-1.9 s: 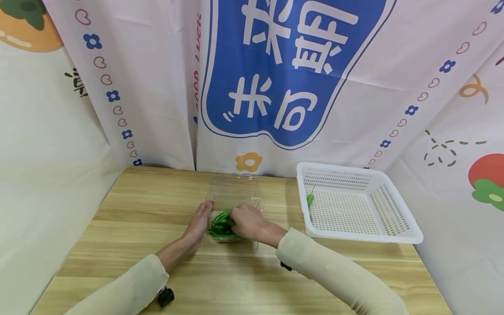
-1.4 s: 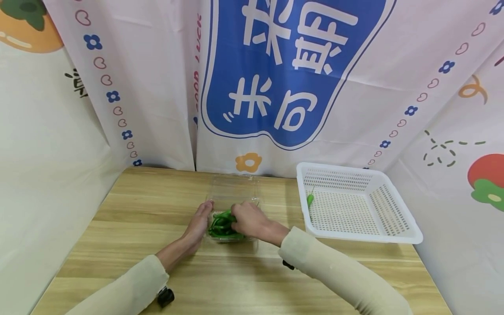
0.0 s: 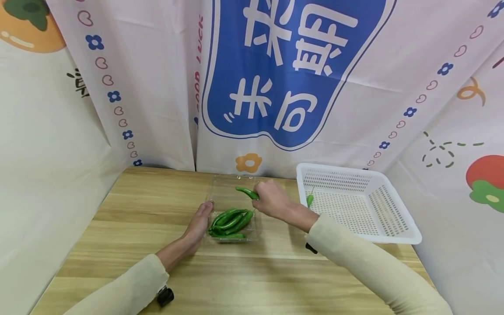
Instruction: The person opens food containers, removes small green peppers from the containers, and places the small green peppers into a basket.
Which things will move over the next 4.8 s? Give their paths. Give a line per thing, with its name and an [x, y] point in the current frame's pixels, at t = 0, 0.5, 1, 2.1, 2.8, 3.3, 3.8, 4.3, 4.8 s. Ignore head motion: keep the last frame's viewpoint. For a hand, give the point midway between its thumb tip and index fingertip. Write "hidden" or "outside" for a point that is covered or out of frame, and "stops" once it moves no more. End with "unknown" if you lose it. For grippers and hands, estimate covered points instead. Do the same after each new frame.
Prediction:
small green pepper: [250, 192] [267, 181] [285, 173] [318, 174] [326, 184] [326, 194] [323, 204] [321, 204] [319, 213]
right hand: [250, 202] [266, 191] [283, 183] [312, 183] [319, 188] [319, 195] [316, 204] [314, 204] [311, 203]

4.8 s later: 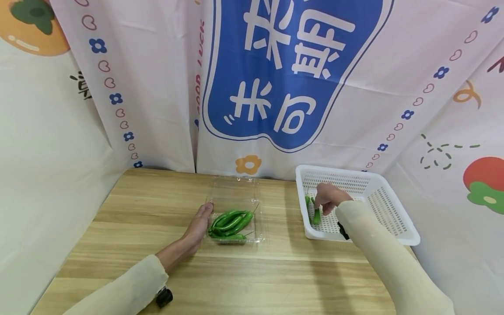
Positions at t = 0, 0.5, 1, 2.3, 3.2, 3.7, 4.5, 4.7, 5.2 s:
right hand: [311, 204] [308, 202] [307, 192] [268, 194] [242, 220] [233, 228] [230, 235] stops

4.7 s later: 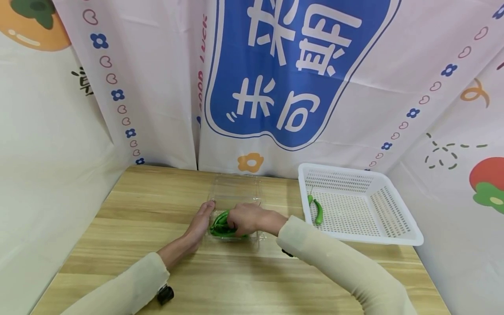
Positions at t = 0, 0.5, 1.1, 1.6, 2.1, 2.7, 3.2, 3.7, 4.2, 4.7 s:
small green pepper: hidden [224, 226] [224, 225] [227, 223] [229, 220] [232, 211] [246, 199] [266, 182] [290, 174] [313, 175]
right hand: [232, 232] [230, 233] [231, 233] [235, 228] [235, 224] [238, 218] [245, 208] [264, 193] [285, 181] [308, 181]

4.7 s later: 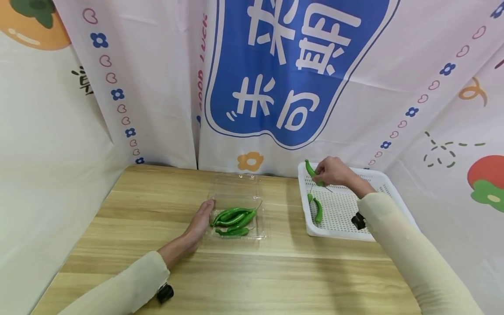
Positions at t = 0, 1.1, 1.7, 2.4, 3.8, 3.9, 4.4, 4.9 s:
small green pepper: [313, 174] [330, 196] [327, 203] [325, 204] [322, 207] stops
right hand: [307, 180] [325, 201] [323, 207] [322, 207] [316, 199] [316, 197] [312, 184] [289, 180]

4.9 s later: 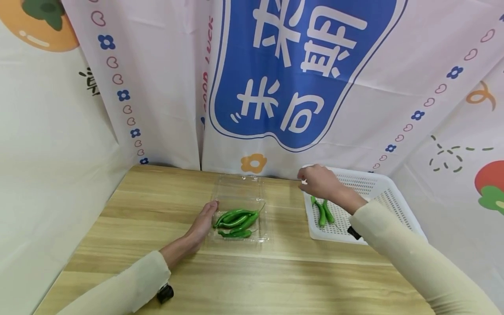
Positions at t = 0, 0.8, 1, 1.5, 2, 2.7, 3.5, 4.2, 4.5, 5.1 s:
small green pepper with long stem: [249, 222] [249, 222] [249, 222] [249, 222] [244, 226] [241, 228] [239, 227] [240, 221] [242, 212] [254, 197]
right hand: [292, 183] [259, 209] [255, 213] [246, 219] [242, 223] [243, 225] [243, 225] [243, 218] [246, 209] [258, 199]

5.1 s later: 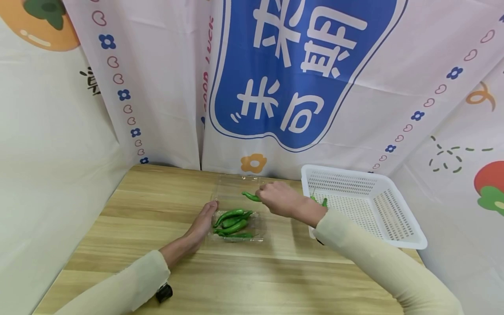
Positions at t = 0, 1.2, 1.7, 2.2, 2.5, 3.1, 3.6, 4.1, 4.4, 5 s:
small green pepper with long stem: [254, 197] [298, 175] [323, 178] [339, 190] [341, 192] [342, 202] [337, 208] [336, 210] [333, 216] [332, 215]
right hand: [258, 199] [297, 182] [320, 185] [332, 190] [333, 193] [333, 203] [329, 210] [327, 212] [326, 214] [323, 204]

